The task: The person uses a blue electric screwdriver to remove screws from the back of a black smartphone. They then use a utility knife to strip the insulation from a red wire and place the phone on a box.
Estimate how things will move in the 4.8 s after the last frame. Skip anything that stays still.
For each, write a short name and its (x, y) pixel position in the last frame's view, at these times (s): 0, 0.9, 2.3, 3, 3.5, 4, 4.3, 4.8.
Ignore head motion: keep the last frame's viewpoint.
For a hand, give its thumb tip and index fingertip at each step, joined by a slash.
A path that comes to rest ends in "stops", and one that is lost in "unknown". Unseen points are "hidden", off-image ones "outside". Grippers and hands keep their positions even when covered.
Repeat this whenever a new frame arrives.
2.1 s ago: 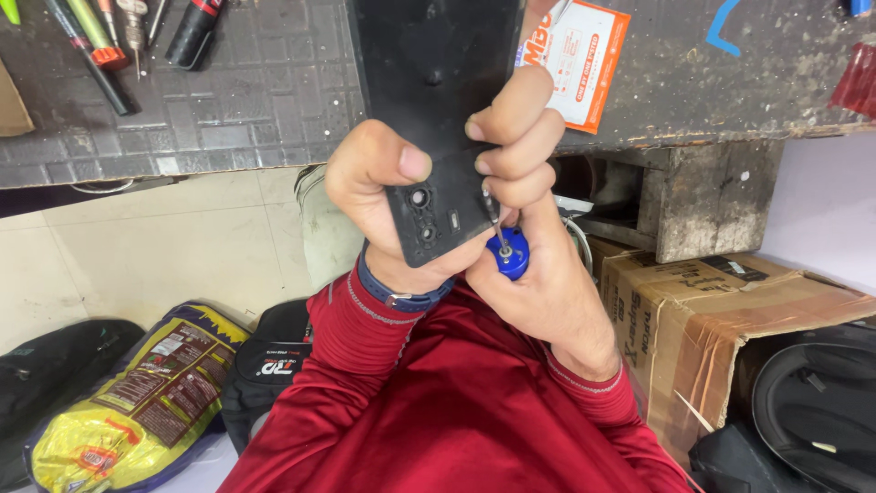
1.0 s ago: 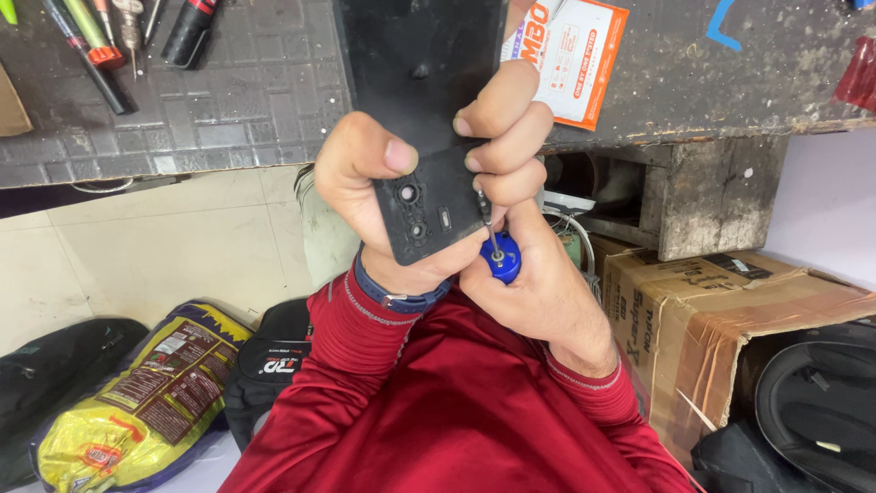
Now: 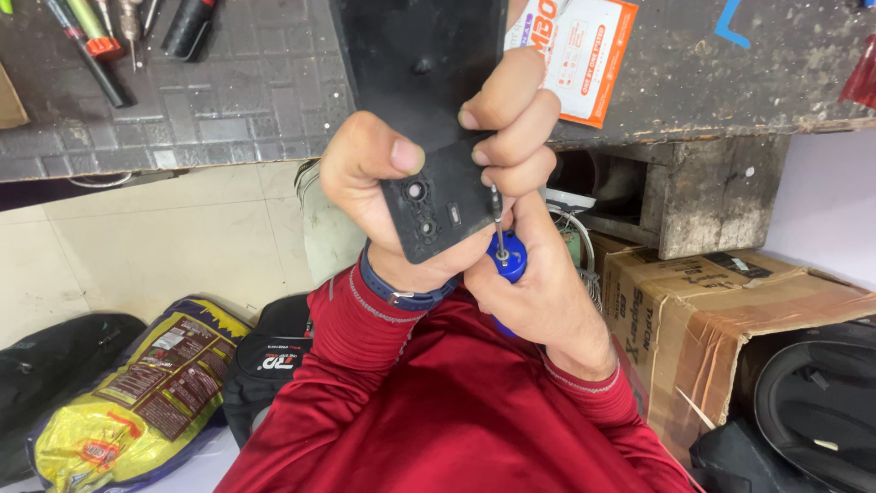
black smartphone: (427, 93) (434, 98) (445, 91) (454, 93) (445, 94) (445, 87) (445, 81) (440, 88)
left hand: (400, 160)/(467, 113) (409, 170)/(488, 81) (418, 153)/(502, 95) (428, 154)/(524, 87) (421, 158)/(512, 97) (421, 149)/(508, 89) (420, 135)/(489, 83) (416, 145)/(481, 95)
right hand: (475, 260)/(478, 173) (467, 246)/(484, 161) (453, 242)/(487, 153) (456, 258)/(483, 181) (459, 259)/(478, 176) (468, 258)/(475, 187) (475, 263)/(468, 192) (478, 272)/(462, 195)

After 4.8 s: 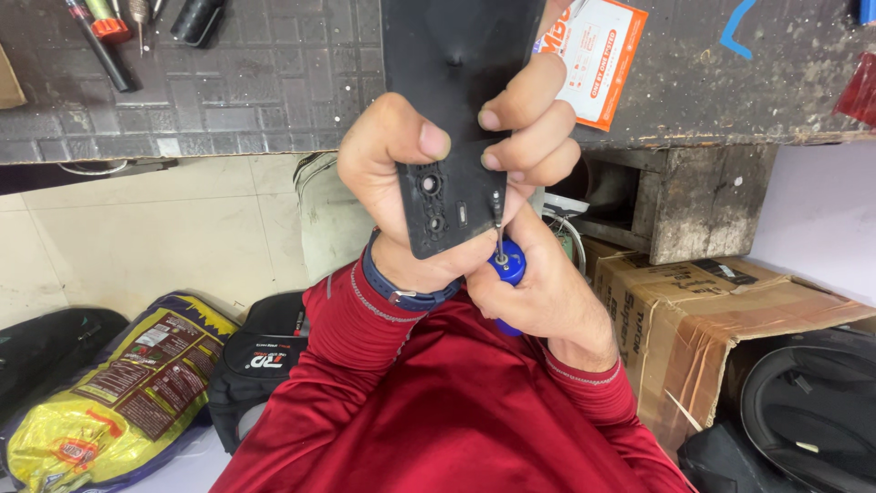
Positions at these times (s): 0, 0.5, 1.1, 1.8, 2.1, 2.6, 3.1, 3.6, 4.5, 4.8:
black smartphone: (453, 85) (449, 77) (473, 91) (462, 86) (469, 88) (469, 88) (486, 89) (490, 85) (520, 77) (521, 77)
blue electric screwdriver: (508, 267) (503, 264) (506, 267) (506, 265) (507, 266) (507, 264) (507, 255) (516, 249) (524, 247) (525, 247)
left hand: (426, 141)/(494, 93) (426, 133)/(490, 90) (450, 153)/(507, 114) (439, 142)/(527, 74) (442, 147)/(507, 107) (436, 148)/(513, 91) (461, 170)/(582, 58) (445, 165)/(473, 147) (478, 155)/(612, 55) (476, 153)/(612, 50)
right hand: (477, 272)/(462, 195) (469, 263)/(474, 181) (476, 269)/(466, 191) (472, 269)/(462, 196) (475, 273)/(458, 208) (476, 275)/(457, 204) (472, 256)/(470, 183) (485, 242)/(503, 160) (490, 242)/(496, 192) (490, 242)/(496, 194)

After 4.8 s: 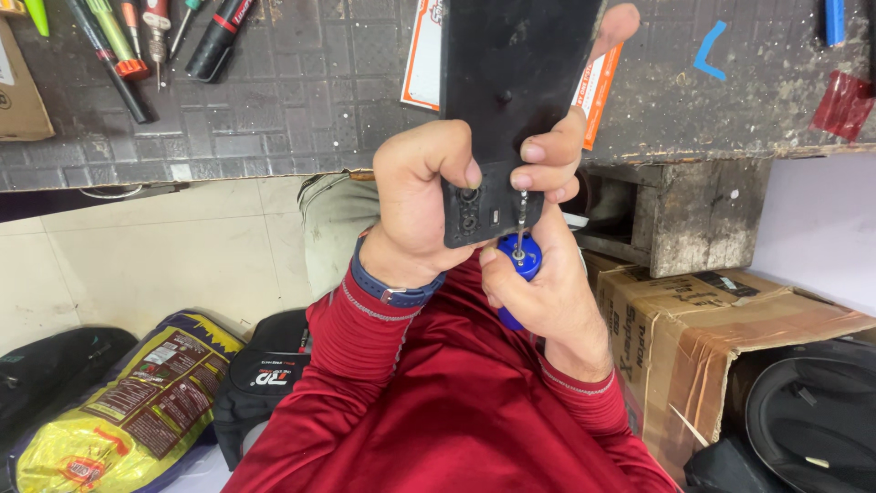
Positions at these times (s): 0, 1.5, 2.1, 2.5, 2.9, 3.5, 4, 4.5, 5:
black smartphone: (508, 101) (512, 100) (515, 104) (497, 94) (499, 94) (484, 84) stops
blue electric screwdriver: (521, 262) (523, 259) (520, 257) (514, 259) (515, 256) (507, 256) (502, 257) (507, 257) (499, 262)
left hand: (466, 173)/(593, 75) (482, 176)/(591, 62) (480, 176)/(593, 45) (462, 175)/(586, 25) (460, 176)/(584, 24) (451, 153)/(576, 14) (444, 156)/(563, 36) (451, 153)/(570, 25) (451, 153)/(568, 46)
right hand: (488, 257)/(492, 211) (490, 252)/(495, 191) (487, 253)/(491, 182) (481, 253)/(490, 191) (482, 254)/(486, 203) (476, 248)/(482, 191) (467, 253)/(478, 175) (472, 252)/(476, 192) (466, 256)/(474, 193)

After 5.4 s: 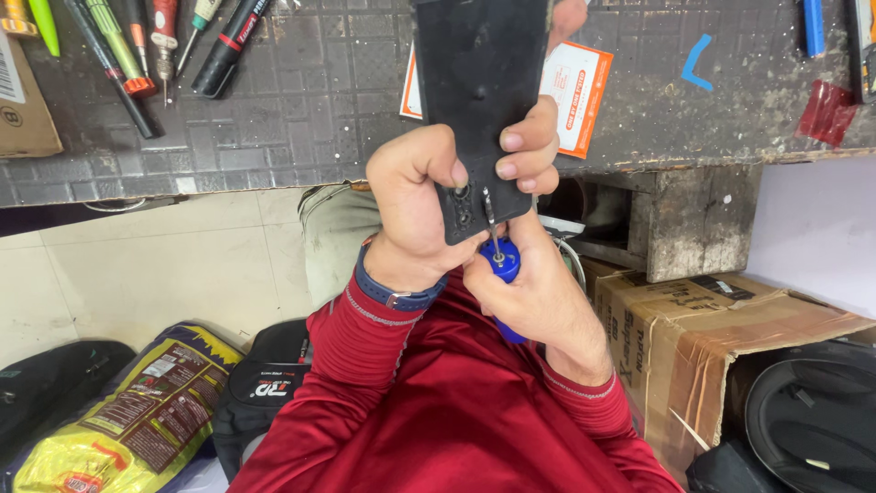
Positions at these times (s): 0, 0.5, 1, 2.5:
black smartphone: (480, 100) (484, 101) (451, 84) (461, 94)
blue electric screwdriver: (502, 266) (493, 273) (497, 275) (563, 256)
left hand: (452, 167)/(561, 48) (451, 169)/(562, 54) (435, 157)/(510, 16) (573, 181)/(547, 94)
right hand: (467, 260)/(474, 188) (457, 268)/(459, 216) (465, 269)/(490, 246) (573, 230)/(618, 195)

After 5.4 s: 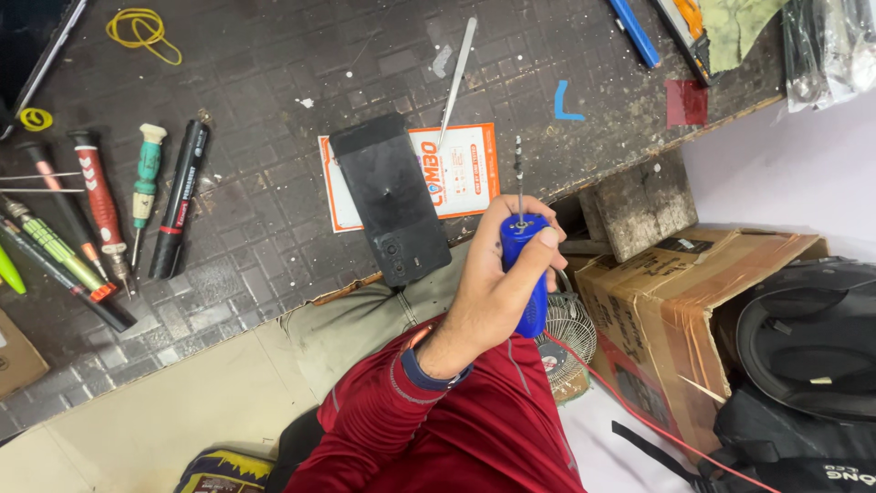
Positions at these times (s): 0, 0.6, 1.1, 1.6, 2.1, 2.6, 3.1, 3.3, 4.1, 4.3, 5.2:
blue electric screwdriver: (526, 274) (514, 275) (516, 287) (523, 292) (490, 260) (457, 261) (495, 270) (510, 276) (470, 258) (441, 249) (443, 263)
red USB cable: hidden hidden (719, 436) (582, 274) (519, 163) (497, 174) (544, 185) (560, 197) (504, 170) (458, 160) (463, 170)
blue utility knife: (634, 27) (634, 27) (634, 27) (634, 27) outside outside (655, 113) (662, 122) (581, 87) (552, 127) (643, 67)
left hand: (550, 235)/(547, 219) (526, 223)/(533, 214) (527, 235)/(537, 232) (584, 292)/(561, 273) (478, 202)/(502, 173) (445, 197)/(478, 180) (501, 206)/(526, 195) (522, 216)/(546, 204) (456, 189)/(485, 181) (411, 179)/(444, 171) (413, 191)/(449, 179)

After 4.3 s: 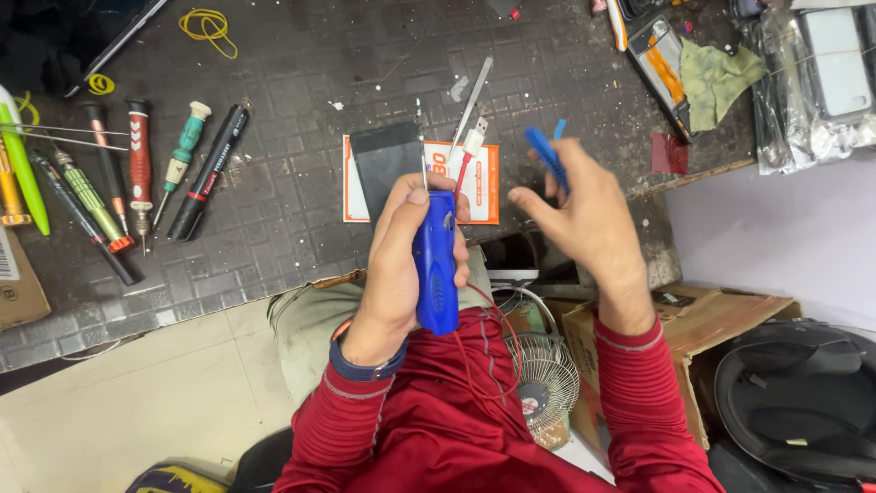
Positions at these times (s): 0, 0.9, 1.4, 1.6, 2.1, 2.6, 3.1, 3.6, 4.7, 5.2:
blue electric screwdriver: (437, 262) (437, 271) (444, 273) (456, 282) (459, 289) (462, 297) (460, 309) (462, 337) (487, 289) (487, 290)
red USB cable: (463, 173) (465, 180) (479, 182) (502, 199) (507, 210) (484, 402) (500, 410) (515, 265) (517, 245) (503, 235)
blue utility knife: (549, 157) (630, 112) (570, 151) (551, 168) (534, 182) (543, 205) (497, 184) (544, 216) (551, 193) (542, 210)
left hand: (417, 192)/(448, 190) (417, 200)/(451, 195) (434, 204)/(464, 199) (458, 211)/(484, 215) (468, 216)/(487, 219) (467, 228)/(476, 225) (462, 229)/(480, 240) (460, 260)/(488, 266) (495, 283)/(486, 260) (518, 283)/(477, 240)
right hand: (520, 195)/(542, 162) (612, 163)/(596, 105) (581, 171)/(559, 212) (561, 192)/(544, 177) (537, 192)/(537, 163) (497, 226)/(482, 199) (505, 192)/(489, 176) (540, 217)/(532, 217) (554, 210)/(525, 196) (542, 212)/(518, 208)

